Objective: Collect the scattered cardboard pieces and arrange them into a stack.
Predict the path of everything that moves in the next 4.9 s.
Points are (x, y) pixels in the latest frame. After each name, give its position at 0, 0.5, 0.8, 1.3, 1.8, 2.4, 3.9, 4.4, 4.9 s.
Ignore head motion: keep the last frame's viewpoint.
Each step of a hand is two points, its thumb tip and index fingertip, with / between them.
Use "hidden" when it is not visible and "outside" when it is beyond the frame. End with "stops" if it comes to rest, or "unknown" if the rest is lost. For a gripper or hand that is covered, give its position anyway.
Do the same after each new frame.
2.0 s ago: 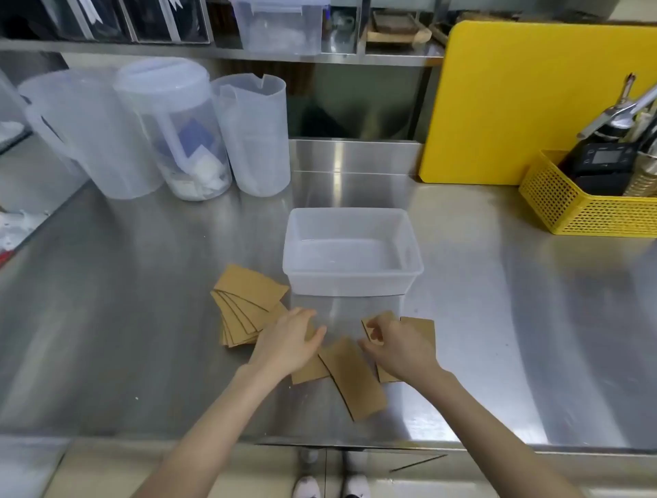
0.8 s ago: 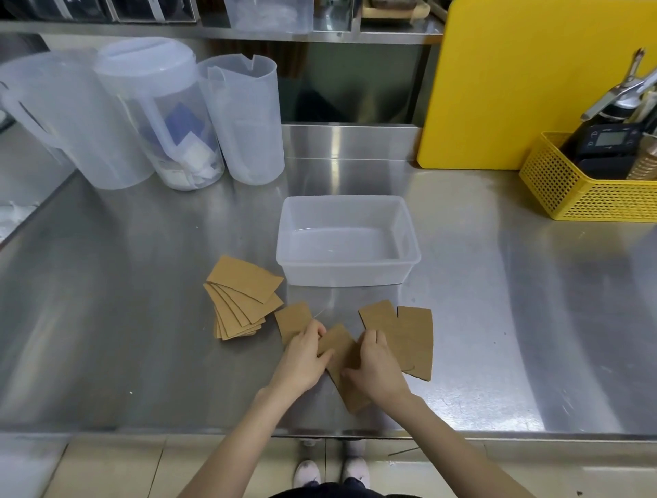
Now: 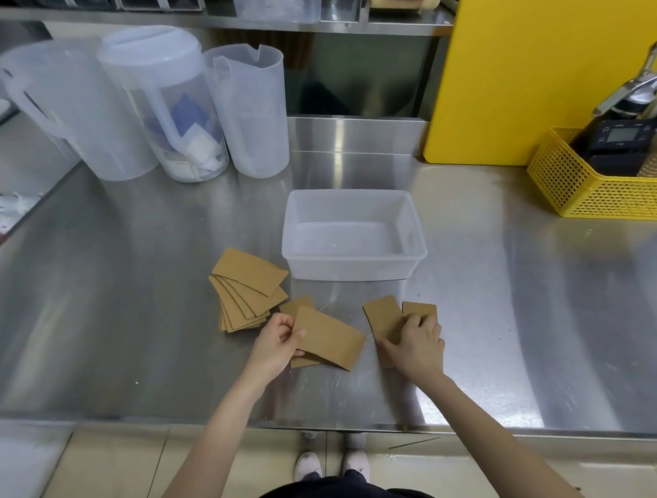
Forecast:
brown cardboard piece: (327, 338) (327, 340) (319, 335) (328, 337) (334, 327) (334, 328) (298, 325) (241, 322) (237, 325)
brown cardboard piece: (386, 327) (385, 321) (357, 314) (334, 334) hidden hidden hidden hidden hidden
brown cardboard piece: (299, 323) (299, 323) (299, 323) (299, 323) (299, 323) (299, 323) (299, 323) (270, 336) (266, 332)
left hand: (302, 326)/(296, 327) (300, 329)/(296, 326) (295, 327)/(301, 315) (312, 331)/(307, 316) (309, 325)/(306, 311) (310, 326)/(307, 311) (277, 318)/(273, 304) (218, 323)/(215, 311) (211, 327)/(209, 316)
right hand: (377, 334)/(408, 325) (390, 322)/(398, 303) (372, 301)/(366, 290) (344, 318)/(339, 305) (403, 323)/(437, 318) (398, 337)/(426, 324) (338, 302)/(336, 297) (290, 336)/(324, 314) (293, 342)/(320, 320)

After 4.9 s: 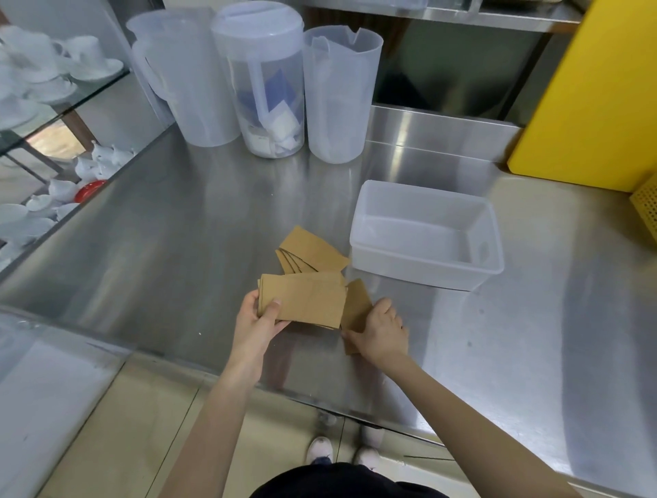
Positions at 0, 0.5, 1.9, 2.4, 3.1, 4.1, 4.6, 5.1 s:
brown cardboard piece: (303, 301) (317, 302) (370, 313) (403, 325) (401, 340) (398, 317) (355, 266) (320, 249)
brown cardboard piece: (356, 314) (402, 299) hidden hidden hidden hidden hidden hidden
left hand: (276, 298)/(275, 288) (292, 295)/(291, 285) (350, 301)/(332, 284) (376, 325)/(376, 312) (374, 340)/(373, 315) (365, 307)/(365, 303) (323, 250)/(317, 241) (298, 225)/(295, 220)
right hand: (345, 330)/(374, 314) (425, 307)/(418, 284) (402, 316)/(415, 291) (430, 334)/(433, 316) (437, 355)/(429, 323) (426, 330)/(424, 308) (380, 276)/(378, 254) (340, 260)/(346, 249)

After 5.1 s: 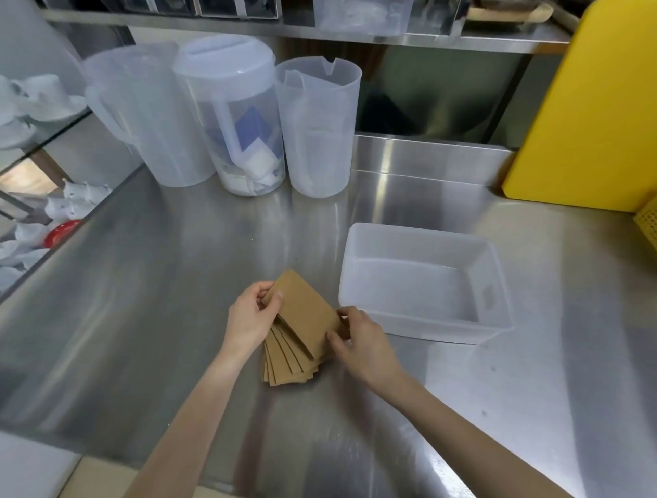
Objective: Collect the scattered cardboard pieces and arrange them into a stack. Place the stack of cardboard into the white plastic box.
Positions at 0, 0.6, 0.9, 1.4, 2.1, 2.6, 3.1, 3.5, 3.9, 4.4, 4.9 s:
brown cardboard piece: (305, 313) (298, 320) (294, 322) hidden hidden hidden hidden hidden hidden hidden hidden
stack of brown cardboard pieces: (293, 347) (293, 347) (285, 343) (277, 332) (280, 329) (302, 352) (376, 352) (411, 355) (413, 347) (404, 354) (403, 351)
left hand: (278, 288)/(275, 279) (273, 294)/(269, 291) (272, 296)/(269, 290) (280, 315)/(254, 316) (285, 321)/(282, 311) (309, 350)/(303, 334) (387, 377)/(363, 340) (411, 382)/(399, 345) (403, 378)/(392, 317) (406, 384)/(407, 365) (409, 381)/(386, 316)
right hand: (329, 328)/(335, 310) (309, 331)/(324, 315) (301, 337)/(321, 312) (291, 336)/(313, 319) (279, 346)/(292, 334) (301, 377)/(320, 342) (376, 386)/(391, 329) (397, 394)/(425, 327) (394, 379)/(423, 319) (397, 383)/(423, 326) (391, 380)/(418, 330)

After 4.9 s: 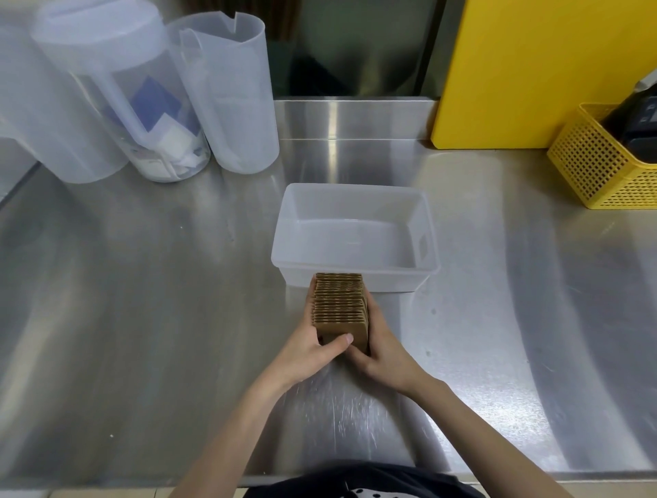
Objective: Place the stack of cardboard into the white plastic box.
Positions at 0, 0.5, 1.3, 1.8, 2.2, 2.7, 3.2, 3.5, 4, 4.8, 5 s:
stack of brown cardboard pieces: (340, 309) (347, 320) (340, 331) (342, 330) (341, 329) (349, 324) (348, 323) (349, 324) (348, 312) (334, 232) (328, 215)
left hand: (352, 337)/(325, 279) (342, 352)/(318, 296) (327, 359)/(301, 294) (320, 359)/(294, 290) (328, 353)/(299, 293) (325, 348)/(309, 292) (316, 344)/(304, 296) (315, 344)/(306, 297) (319, 338)/(314, 294) (305, 208)/(309, 199) (311, 184)/(312, 181)
right hand: (336, 340)/(359, 287) (367, 348)/(357, 291) (358, 359)/(364, 280) (369, 356)/(368, 294) (365, 349)/(365, 296) (374, 346)/(375, 299) (374, 346)/(376, 300) (375, 349)/(377, 304) (376, 334)/(379, 292) (350, 249)/(364, 210) (337, 231)/(356, 214)

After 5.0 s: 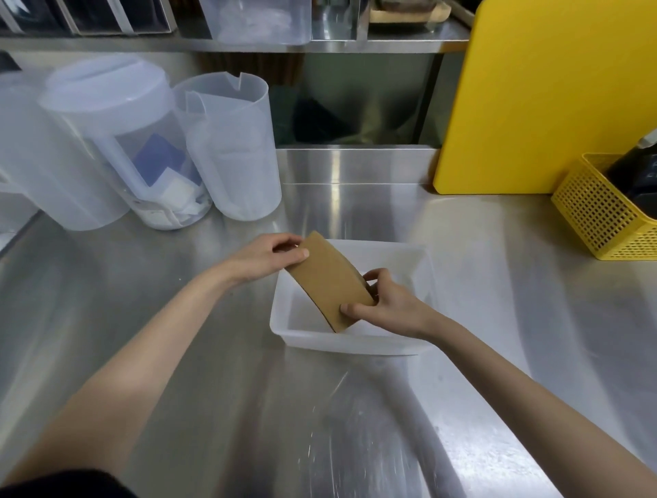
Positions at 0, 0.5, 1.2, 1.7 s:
stack of brown cardboard pieces: (330, 281) (318, 281) (310, 297) (313, 297)
left hand: (312, 250)/(313, 243) (319, 248)/(312, 255) (314, 265)/(303, 273) (311, 260)/(313, 254)
right hand: (338, 302)/(358, 278) (315, 298)/(322, 311) (305, 310)/(317, 324) (311, 302)/(331, 311)

